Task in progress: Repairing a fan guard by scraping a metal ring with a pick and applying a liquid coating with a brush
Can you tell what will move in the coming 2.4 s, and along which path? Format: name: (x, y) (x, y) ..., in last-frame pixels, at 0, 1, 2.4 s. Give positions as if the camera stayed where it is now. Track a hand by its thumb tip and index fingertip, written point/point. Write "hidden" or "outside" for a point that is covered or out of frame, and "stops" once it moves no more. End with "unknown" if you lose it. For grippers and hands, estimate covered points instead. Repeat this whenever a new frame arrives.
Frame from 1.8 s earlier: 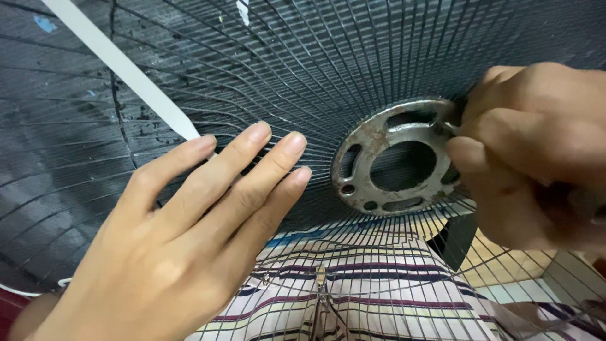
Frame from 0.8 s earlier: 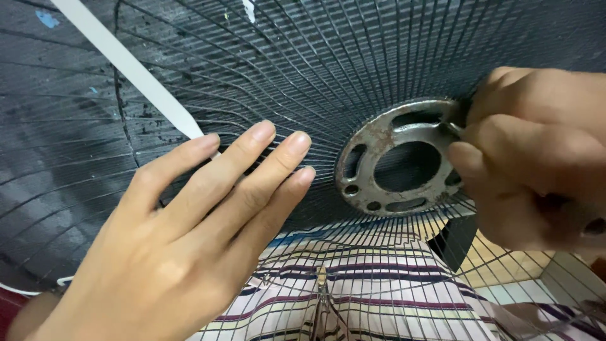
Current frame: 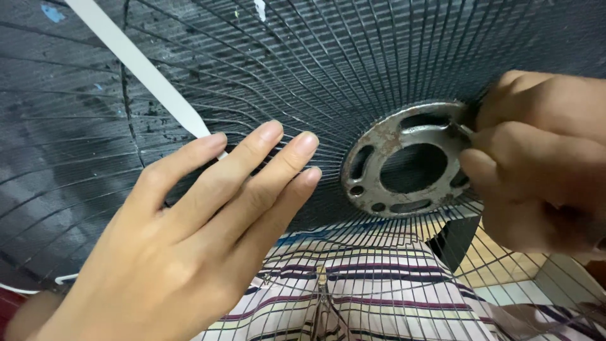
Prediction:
metal pick tool: (535, 188) (545, 175) (569, 176)
left hand: (276, 228)/(311, 169) (273, 227)/(310, 170) (263, 236)/(306, 167)
right hand: (472, 165)/(500, 194) (491, 197)/(523, 192) (489, 155)/(498, 181)

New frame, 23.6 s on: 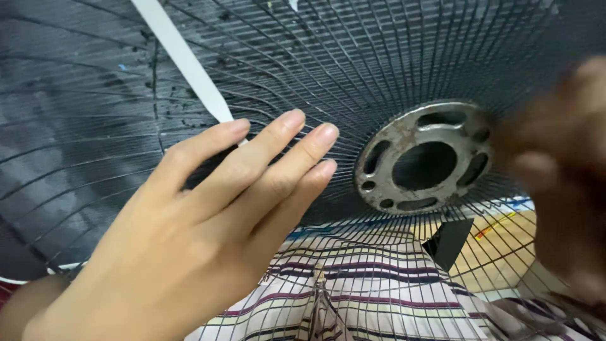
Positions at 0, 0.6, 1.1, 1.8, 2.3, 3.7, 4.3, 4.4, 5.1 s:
metal pick tool: hidden (485, 182) (474, 159) (453, 162) (524, 172) (512, 186) (507, 186) stops
left hand: (278, 215)/(325, 160) (268, 209)/(313, 151) (263, 198)/(307, 153) (263, 211)/(308, 157) (264, 208)/(311, 157) (263, 202)/(308, 152) stops
right hand: (498, 154)/(508, 176) (446, 155)/(432, 117) (425, 155)/(423, 118) (458, 162)/(439, 139) (479, 152)/(480, 169) (474, 191)/(429, 125) (474, 196)/(422, 145) (479, 194)/(425, 146) (474, 195)/(411, 163)

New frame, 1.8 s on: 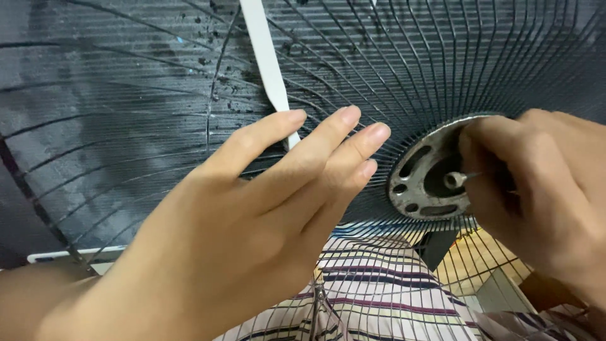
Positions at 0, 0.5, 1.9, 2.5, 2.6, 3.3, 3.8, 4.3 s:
metal pick tool: (485, 177) (546, 194) (538, 206) (536, 206) (536, 206) (531, 208) (529, 206) (532, 194)
left hand: (306, 207)/(363, 157) (308, 205)/(367, 158) (309, 198)/(366, 152) (306, 196)/(367, 152) (310, 194)/(369, 152) (310, 195)/(368, 151) (310, 200)/(366, 152) (309, 204)/(368, 153)
right hand: (487, 178)/(475, 154) (506, 170)/(502, 187) (497, 207)/(462, 139) (499, 212)/(455, 157) (504, 210)/(459, 159) (496, 210)/(442, 174) (494, 241)/(427, 207) (504, 189)/(479, 126)

